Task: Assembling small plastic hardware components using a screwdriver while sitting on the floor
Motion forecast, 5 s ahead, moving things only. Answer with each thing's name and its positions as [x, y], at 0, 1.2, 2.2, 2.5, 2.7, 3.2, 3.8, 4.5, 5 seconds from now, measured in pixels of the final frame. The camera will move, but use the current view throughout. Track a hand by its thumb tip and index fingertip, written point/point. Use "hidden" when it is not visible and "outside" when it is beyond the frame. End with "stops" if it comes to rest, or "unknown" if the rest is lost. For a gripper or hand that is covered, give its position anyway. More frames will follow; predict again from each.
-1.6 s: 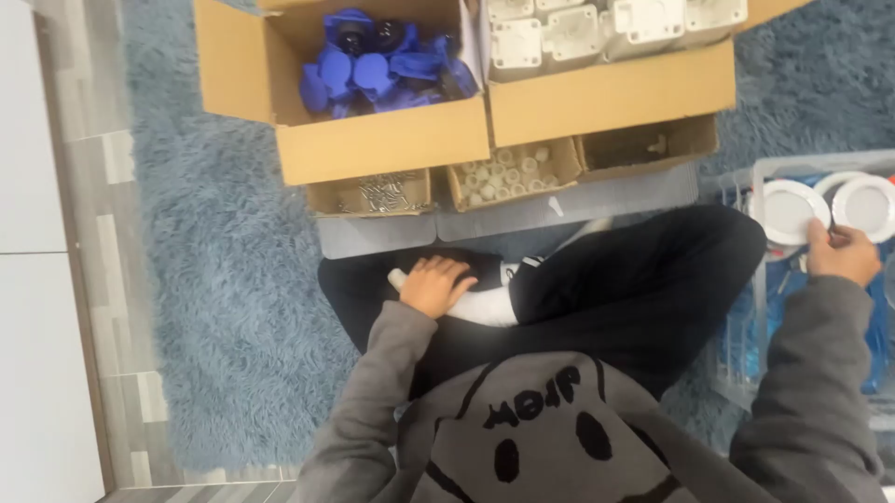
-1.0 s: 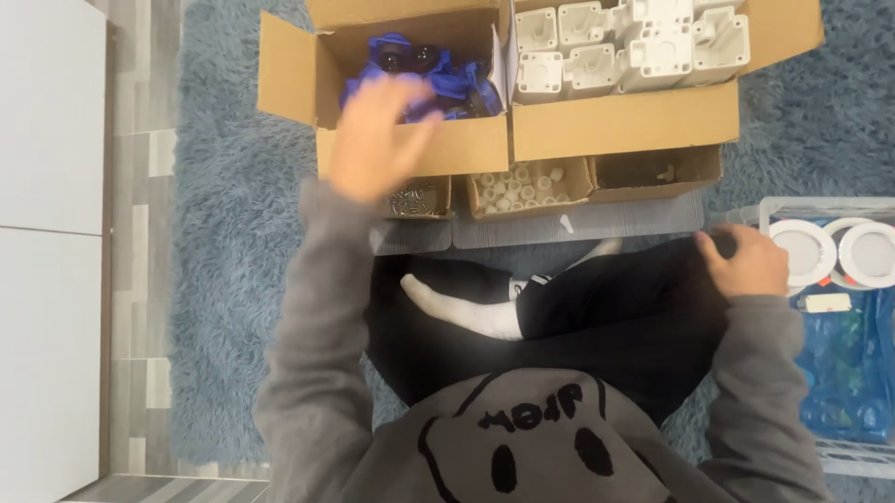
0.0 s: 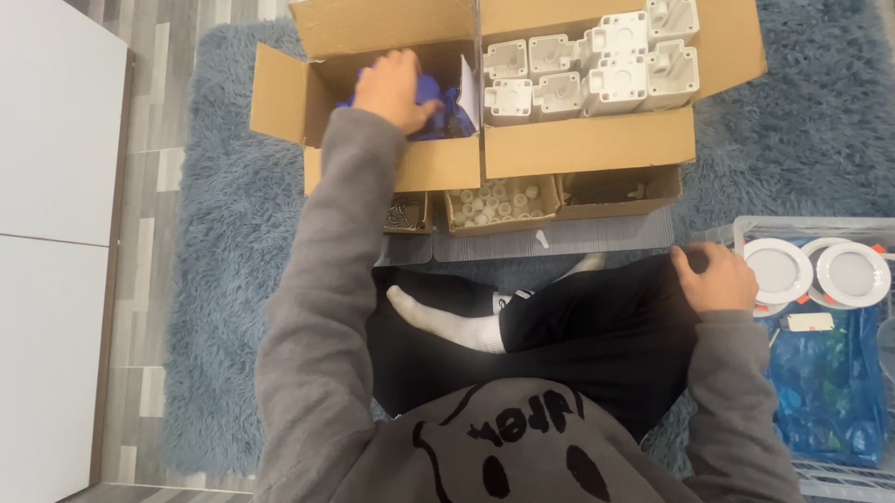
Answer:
blue lidded socket with black insert: hidden [475, 260] [493, 245] stops
black rubber gasket: hidden hidden hidden [593, 192] [605, 189] [546, 242] [505, 272] stops
left hand: [432, 108]/[410, 70] [502, 270]/[481, 263] [516, 259]/[493, 253] [518, 269]/[496, 251] [480, 258]/[460, 250] [467, 254]/[457, 241] [489, 276]/[489, 262] [491, 283]/[487, 266] [501, 297]/[489, 265]
right hand: [676, 250]/[692, 254] [568, 179]/[597, 208] [602, 197]/[595, 187] [613, 203]/[607, 193] [633, 198]/[631, 174] [563, 249]/[561, 234] [526, 275]/[525, 260] [523, 276]/[523, 256] [522, 274]/[522, 252]

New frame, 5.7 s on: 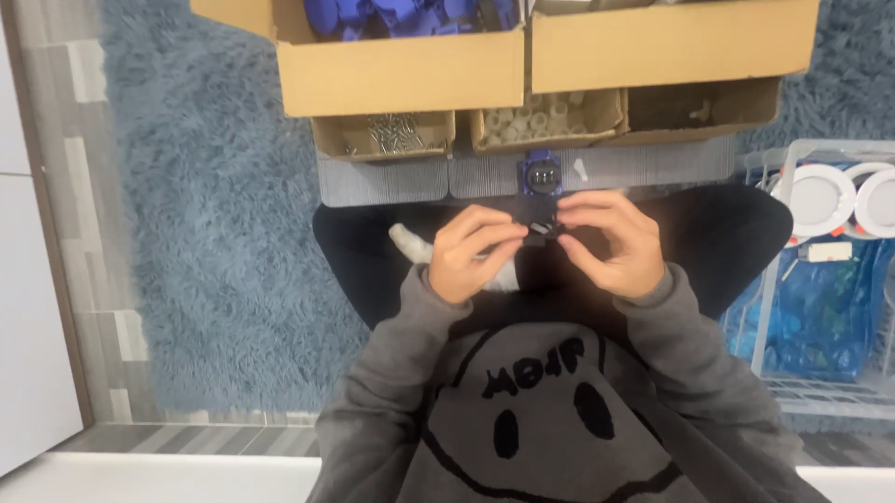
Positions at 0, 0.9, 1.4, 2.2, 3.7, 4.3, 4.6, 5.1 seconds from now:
blue lidded socket with black insert: [541, 173] [541, 173] [541, 173] [541, 173] [541, 173] [541, 197] stops
black rubber gasket: [538, 221] [548, 210] [547, 216] [547, 221] [536, 191] stops
left hand: [523, 235]/[526, 231] [545, 241]/[549, 239] [533, 233]/[541, 234] [533, 230]/[539, 230] [525, 205]/[529, 202] [526, 204]/[529, 202] [522, 209]/[527, 207] [533, 213]/[519, 203]
right hand: [556, 235]/[561, 215] [562, 216]/[565, 192] [566, 216]/[571, 188] [559, 231]/[561, 222] [554, 197]/[550, 196] [552, 200]/[550, 198] stops

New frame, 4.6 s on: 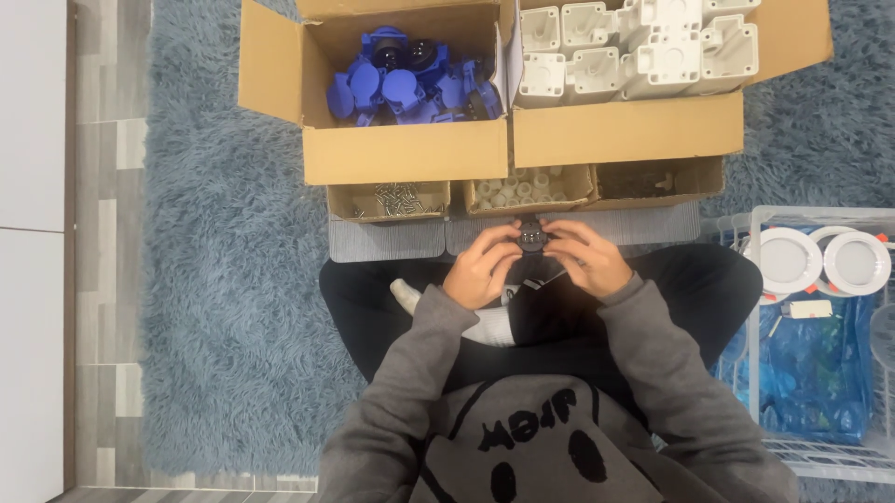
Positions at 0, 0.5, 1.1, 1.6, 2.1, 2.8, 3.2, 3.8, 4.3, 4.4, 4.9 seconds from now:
blue lidded socket with black insert: [531, 238] [528, 239] [528, 238] [527, 239] [528, 242] [531, 255] [533, 249] [532, 253] [519, 267] [519, 270] [503, 277]
black rubber gasket: [531, 236] [529, 237] [529, 237] [528, 237] [529, 238] [533, 253] [532, 247] [529, 248] [523, 262] [523, 266] [503, 273]
left hand: [517, 254]/[520, 252] [527, 257]/[513, 248] [529, 254]/[513, 235] [531, 255]/[514, 230] [530, 256]/[514, 229] [527, 272]/[517, 238] [532, 273]/[503, 227] [525, 268]/[511, 229] [509, 259]/[511, 250] [510, 260]/[506, 250] [487, 276]/[496, 242]
right hand: [546, 248]/[544, 247] [547, 250]/[544, 247] [547, 250]/[542, 249] [546, 250]/[542, 248] [546, 254]/[543, 251] [556, 243]/[553, 228] [560, 234]/[552, 227] [550, 242]/[551, 237] [542, 251]/[540, 245] [542, 254]/[539, 249] [513, 254]/[512, 251]

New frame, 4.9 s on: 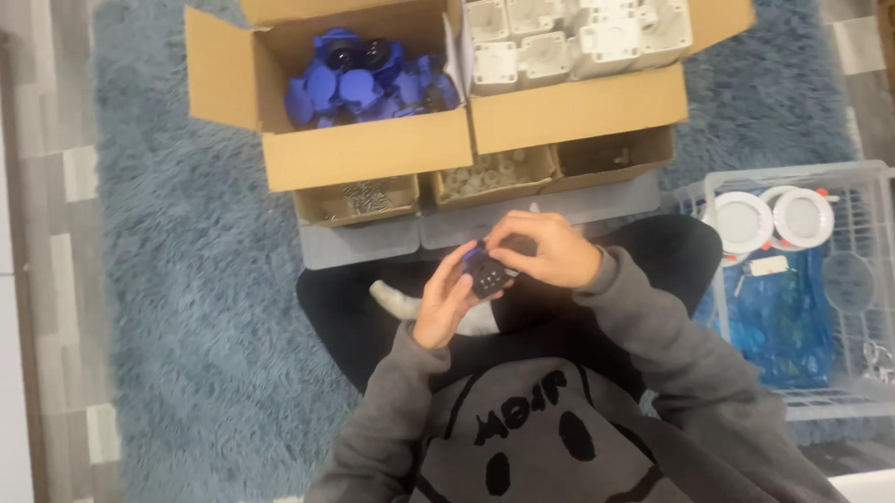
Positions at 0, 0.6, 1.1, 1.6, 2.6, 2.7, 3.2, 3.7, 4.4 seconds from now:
blue lidded socket with black insert: [484, 272] [476, 294] [460, 289] [491, 296] [464, 306] [455, 302] [468, 306] stops
black rubber gasket: [484, 271] [476, 292] [458, 288] hidden hidden hidden hidden hidden hidden
white plastic socket housing: [618, 48] [622, 41] [597, 142] [517, 287] [464, 284] [457, 282] [471, 291] stops
left hand: [469, 276]/[474, 241] [465, 302]/[470, 265] [463, 313]/[449, 266] [515, 317]/[485, 290] [489, 311]/[467, 257] [479, 302]/[460, 262] [492, 310]/[477, 277] stops
right hand: [491, 251]/[490, 248] [641, 68]/[593, 22] [600, 173]/[630, 93] [505, 316]/[501, 266] [501, 300]/[484, 250] [509, 255]/[499, 206] [465, 178]/[488, 187] [468, 173]/[499, 179] [460, 177]/[499, 184]

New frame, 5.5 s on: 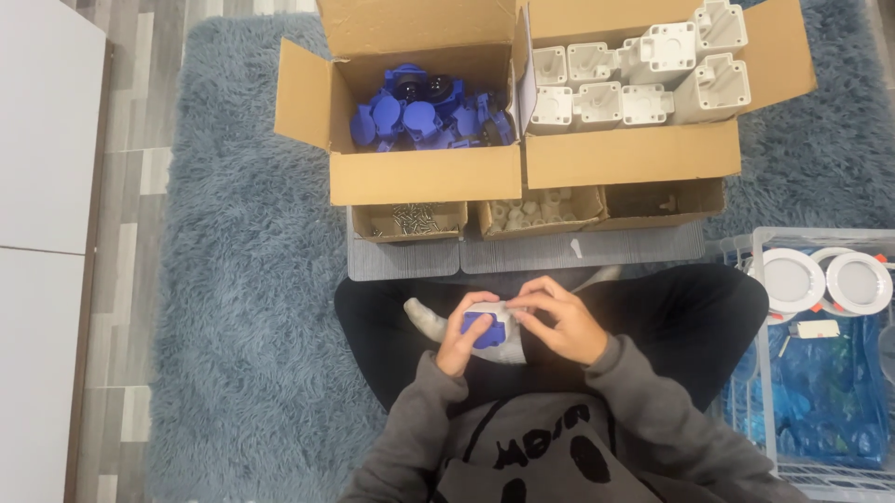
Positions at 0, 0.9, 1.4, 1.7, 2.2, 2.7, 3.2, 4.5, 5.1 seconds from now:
blue lidded socket with black insert: [484, 330] [483, 328] [488, 328] [487, 326] [488, 326] [500, 326] [514, 334] [522, 254] [532, 260]
white plastic socket housing: [488, 313] [487, 309] [492, 309] [491, 307] [492, 307] [499, 306] [512, 315] [522, 261] [529, 264]
left hand: [494, 317]/[499, 302] [496, 314]/[497, 297] [502, 313]/[502, 298] [499, 310]/[498, 296] [502, 310]/[503, 298] [519, 317]/[508, 292] [536, 337]/[516, 298] [539, 280]/[509, 235] [526, 281]/[492, 237]
right hand: [518, 315]/[508, 305] [513, 325]/[512, 315] [518, 325]/[516, 316] [518, 325]/[516, 315] [522, 324]/[518, 320] [525, 313]/[524, 307] [514, 291]/[499, 300] [474, 326]/[464, 307] [459, 314]/[446, 299]

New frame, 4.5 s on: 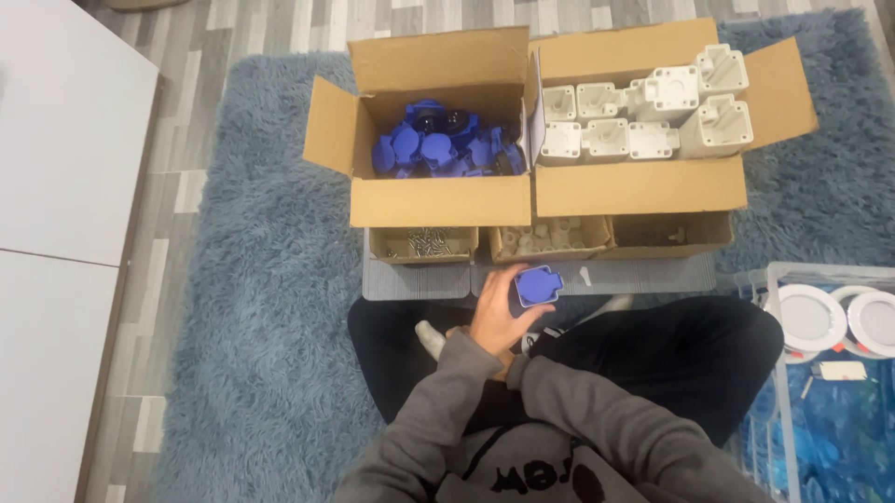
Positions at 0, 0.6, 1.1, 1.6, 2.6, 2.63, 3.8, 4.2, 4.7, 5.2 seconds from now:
orange-handled screwdriver: hidden hidden hidden hidden [334, 397] [329, 398] [472, 373] [492, 357] [556, 274] [503, 256]
left hand: [553, 311]/[525, 266] [541, 311]/[508, 267] [352, 392]/[345, 387] [401, 417]/[393, 392] [325, 390]/[345, 405] [321, 392]/[343, 400] [494, 369]/[505, 362] [440, 354]/[486, 333] [497, 360]/[491, 346] [500, 356]/[495, 344]
right hand: [488, 355]/[478, 335] [473, 342]/[461, 327] [466, 347]/[462, 342] [468, 350]/[454, 337] [460, 352]/[453, 349] [460, 353]/[451, 347] [523, 370]/[502, 356] [524, 364]/[521, 343] [591, 284]/[615, 263] [511, 265]/[525, 250]

